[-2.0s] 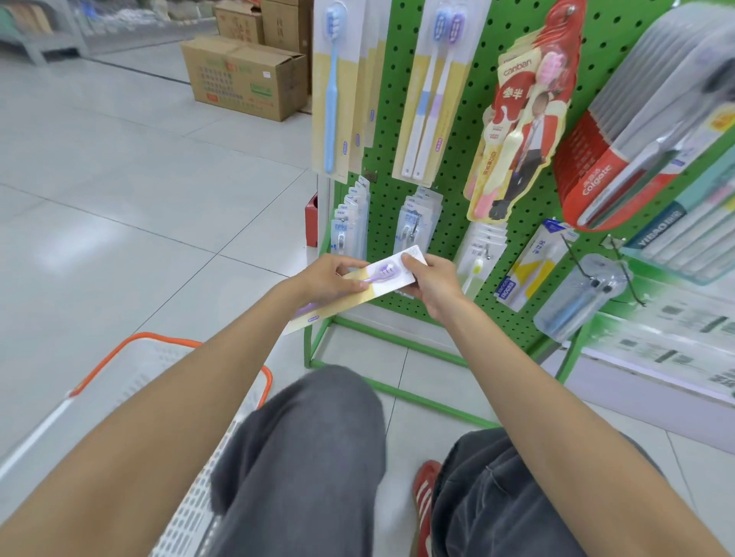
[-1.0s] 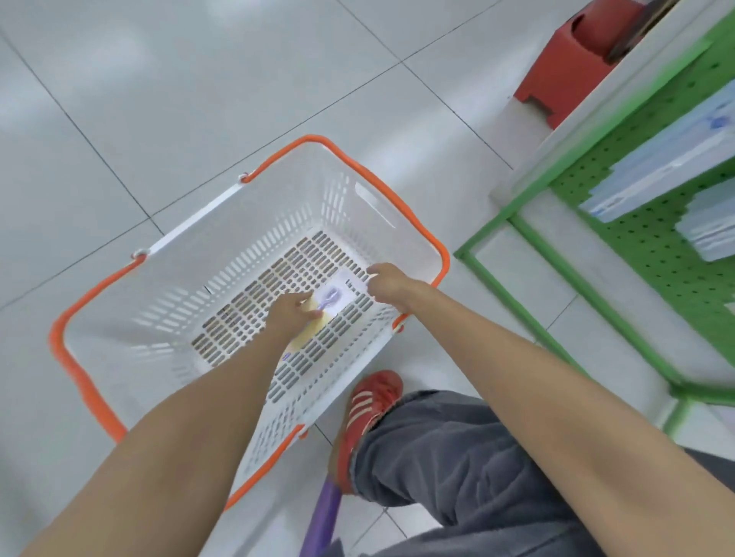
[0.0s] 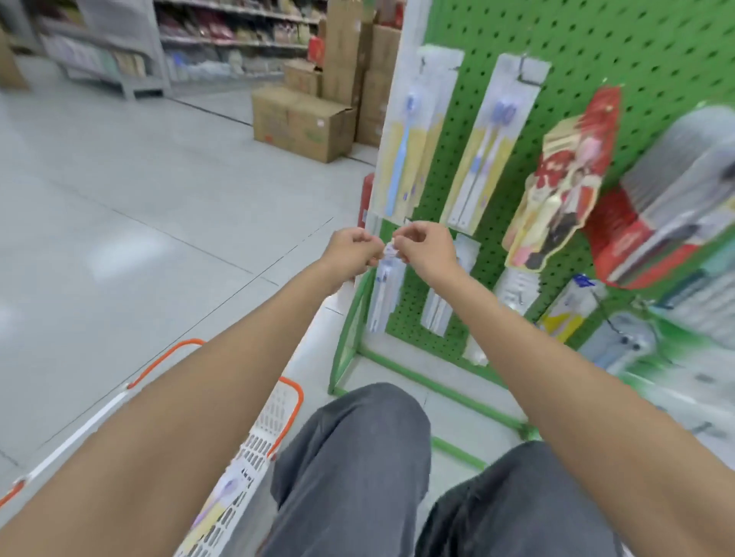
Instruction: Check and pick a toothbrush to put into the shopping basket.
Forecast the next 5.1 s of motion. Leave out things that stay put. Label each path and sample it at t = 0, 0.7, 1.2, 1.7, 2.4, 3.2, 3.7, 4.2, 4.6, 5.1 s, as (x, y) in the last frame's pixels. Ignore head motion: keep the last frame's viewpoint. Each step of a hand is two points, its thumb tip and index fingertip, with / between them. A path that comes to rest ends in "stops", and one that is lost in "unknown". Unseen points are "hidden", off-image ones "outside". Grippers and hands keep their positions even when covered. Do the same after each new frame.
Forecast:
yellow toothbrush pack: hidden hidden hidden hidden (351, 207) (438, 350) (448, 335) (439, 324) (439, 330) (446, 337)
left hand: (380, 251)/(380, 251) (382, 45)/(388, 47) (410, 70)/(416, 59) (402, 60)/(403, 57) (338, 162)/(341, 165) (427, 307)/(434, 299) (434, 307)/(438, 311) (422, 293)/(427, 296) (441, 307)/(436, 298) (439, 315)/(448, 303)
right hand: (399, 242)/(393, 241) (460, 85)/(459, 57) (444, 67)/(438, 58) (444, 68)/(437, 65) (436, 139)/(451, 70) (456, 293)/(451, 301) (456, 302)/(449, 324) (428, 376)/(425, 376) (407, 375)/(426, 328) (439, 330)/(443, 312)

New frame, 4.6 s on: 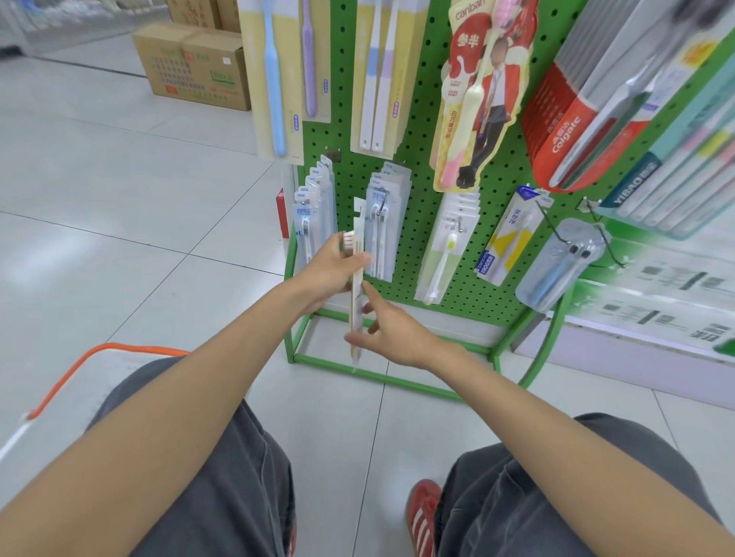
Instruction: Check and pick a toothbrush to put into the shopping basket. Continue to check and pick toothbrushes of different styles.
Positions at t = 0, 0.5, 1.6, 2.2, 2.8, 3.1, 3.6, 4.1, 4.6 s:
yellow toothbrush pack: (357, 284) (366, 291) (353, 296) (339, 282) (221, 336) (153, 410) (180, 495) (165, 508) (165, 508)
left hand: (370, 253)/(363, 243) (368, 262)/(378, 246) (363, 270)/(371, 249) (363, 270)/(368, 225) (263, 348)/(255, 301) (192, 426)/(175, 388) (202, 505)/(174, 477) (208, 368)/(204, 370) (275, 140)/(276, 143)
right hand: (344, 337)/(360, 279) (372, 280)/(376, 257) (388, 268)/(377, 269) (384, 235)/(369, 243) (284, 293)/(284, 288) (219, 365)/(212, 366) (203, 414)/(200, 427) (233, 333)/(225, 340) (317, 129)/(308, 141)

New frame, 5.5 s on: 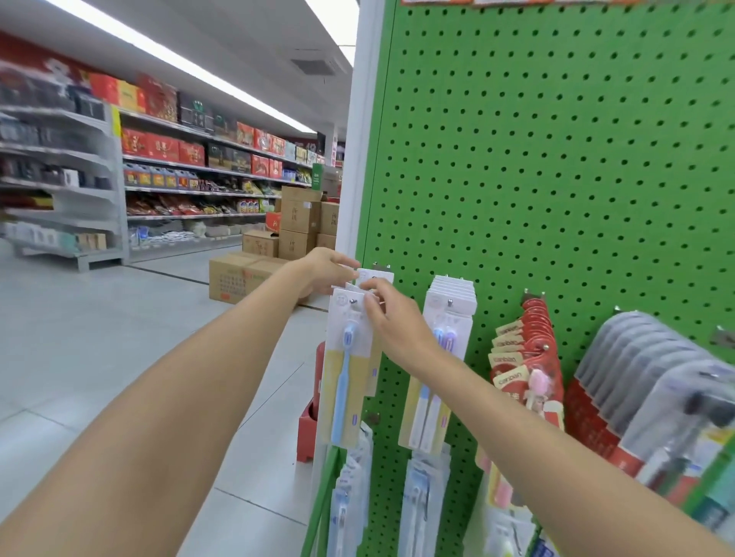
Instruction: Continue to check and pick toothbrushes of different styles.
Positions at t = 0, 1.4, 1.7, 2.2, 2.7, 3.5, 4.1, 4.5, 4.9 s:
purple toothbrush pack: (374, 339) (284, 445) (354, 531) outside outside outside outside outside outside
left hand: (358, 276)/(359, 267) (285, 367)/(288, 365) (352, 446)/(353, 446) (394, 540)/(401, 536) outside (406, 545)/(416, 542) outside outside outside
right hand: (369, 293)/(359, 285) (380, 350)/(390, 294) (393, 451)/(391, 418) (412, 542)/(423, 553) (437, 537)/outside outside outside outside outside

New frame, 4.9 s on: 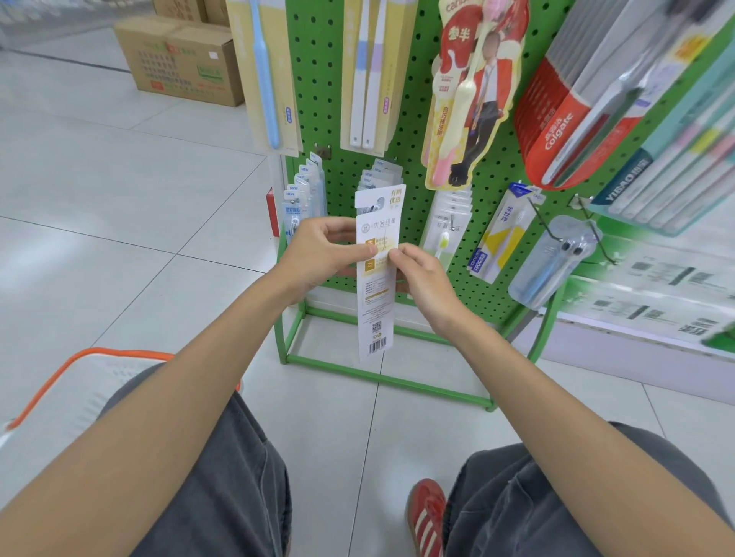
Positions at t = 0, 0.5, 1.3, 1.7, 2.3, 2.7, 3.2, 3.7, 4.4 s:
purple toothbrush pack: (377, 273) (378, 275) (369, 286) (374, 305) (370, 286) (335, 283) (237, 346) (147, 483) (149, 524)
left hand: (375, 250)/(378, 229) (375, 244)/(381, 218) (377, 249)/(378, 225) (373, 252)/(383, 231) (372, 285)/(389, 245) (350, 286)/(343, 282) (253, 352)/(251, 345) (163, 477)/(157, 476) (185, 369)/(188, 370)
right hand: (392, 252)/(377, 264) (403, 245)/(384, 257) (392, 252)/(375, 265) (394, 260)/(378, 278) (398, 239)/(370, 248) (391, 225)/(366, 243) (296, 315)/(300, 312) (179, 401)/(176, 397) (215, 335)/(208, 339)

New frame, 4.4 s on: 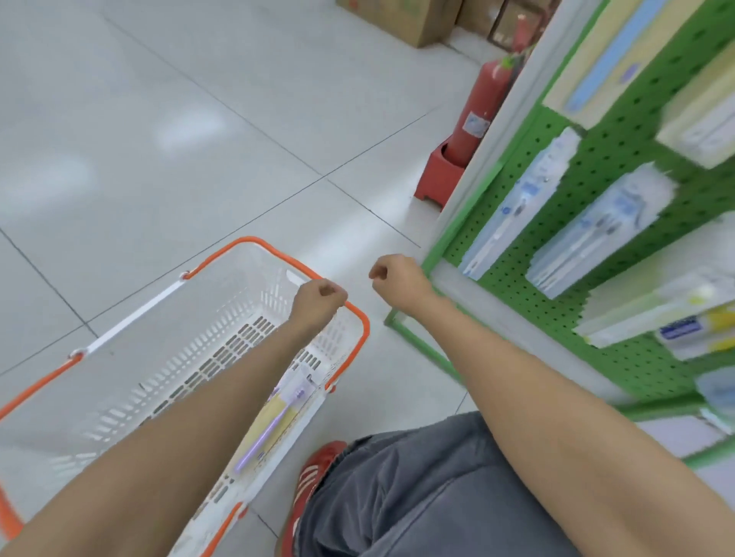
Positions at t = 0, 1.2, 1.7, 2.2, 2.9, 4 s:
blue and purple twin toothbrush pack: (710, 109) outside outside (633, 176) (605, 284) (588, 251)
left hand: (342, 300)/(346, 302) outside outside (703, 149)/(693, 124) (652, 281)/(667, 270) (690, 265)/(675, 250)
right hand: (382, 281)/(371, 281) outside outside outside outside/(682, 253) (571, 351)/(588, 354)

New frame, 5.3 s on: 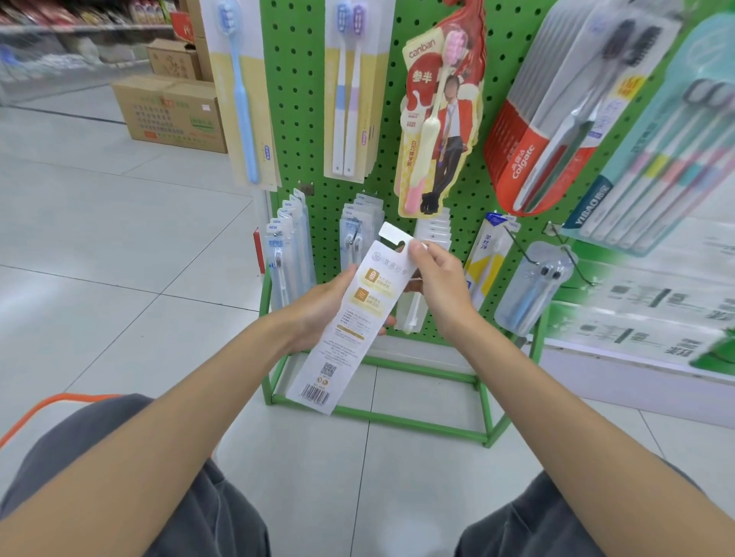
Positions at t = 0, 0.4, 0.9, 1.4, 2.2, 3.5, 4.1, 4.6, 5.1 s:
blue and purple twin toothbrush pack: (356, 319) (351, 287) (327, 134) (315, 62) (356, 79) (339, 90) (334, 93) (358, 53) outside
blue and purple twin toothbrush pack: hidden hidden hidden hidden hidden hidden (286, 87) (310, 113) (357, 174)
left hand: (363, 264)/(393, 292) (371, 268)/(355, 259) (316, 68)/(319, 48) outside (310, 8)/outside outside outside/(278, 1) outside (326, 49)/(333, 45)
right hand: (414, 245)/(396, 260) (364, 232)/(343, 227) (344, 43)/(323, 68) outside outside outside outside outside (371, 22)/(364, 51)

